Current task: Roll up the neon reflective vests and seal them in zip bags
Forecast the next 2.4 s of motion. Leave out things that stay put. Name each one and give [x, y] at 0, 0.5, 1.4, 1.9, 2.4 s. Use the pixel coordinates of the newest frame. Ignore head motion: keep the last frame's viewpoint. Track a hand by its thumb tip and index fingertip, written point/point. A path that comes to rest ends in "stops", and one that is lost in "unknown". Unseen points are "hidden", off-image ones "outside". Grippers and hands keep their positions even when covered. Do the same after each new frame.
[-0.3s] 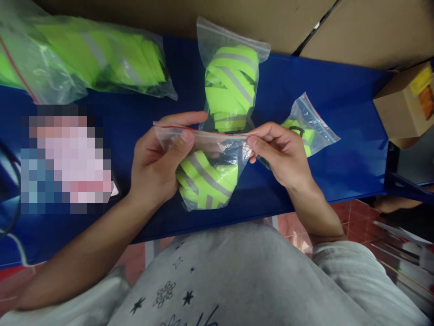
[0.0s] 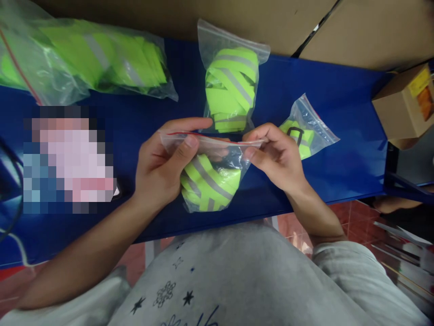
zip bag with rolled neon reflective vest: [211, 174] [214, 178] [211, 187] [101, 32] outside
left hand: [197, 138]/[208, 122] [214, 148]/[215, 147] [220, 154]/[224, 155] unknown
right hand: [244, 148]/[250, 150] [236, 150]/[242, 153] [230, 162]/[233, 162] [289, 122]/[273, 107] [324, 137]/[324, 124]

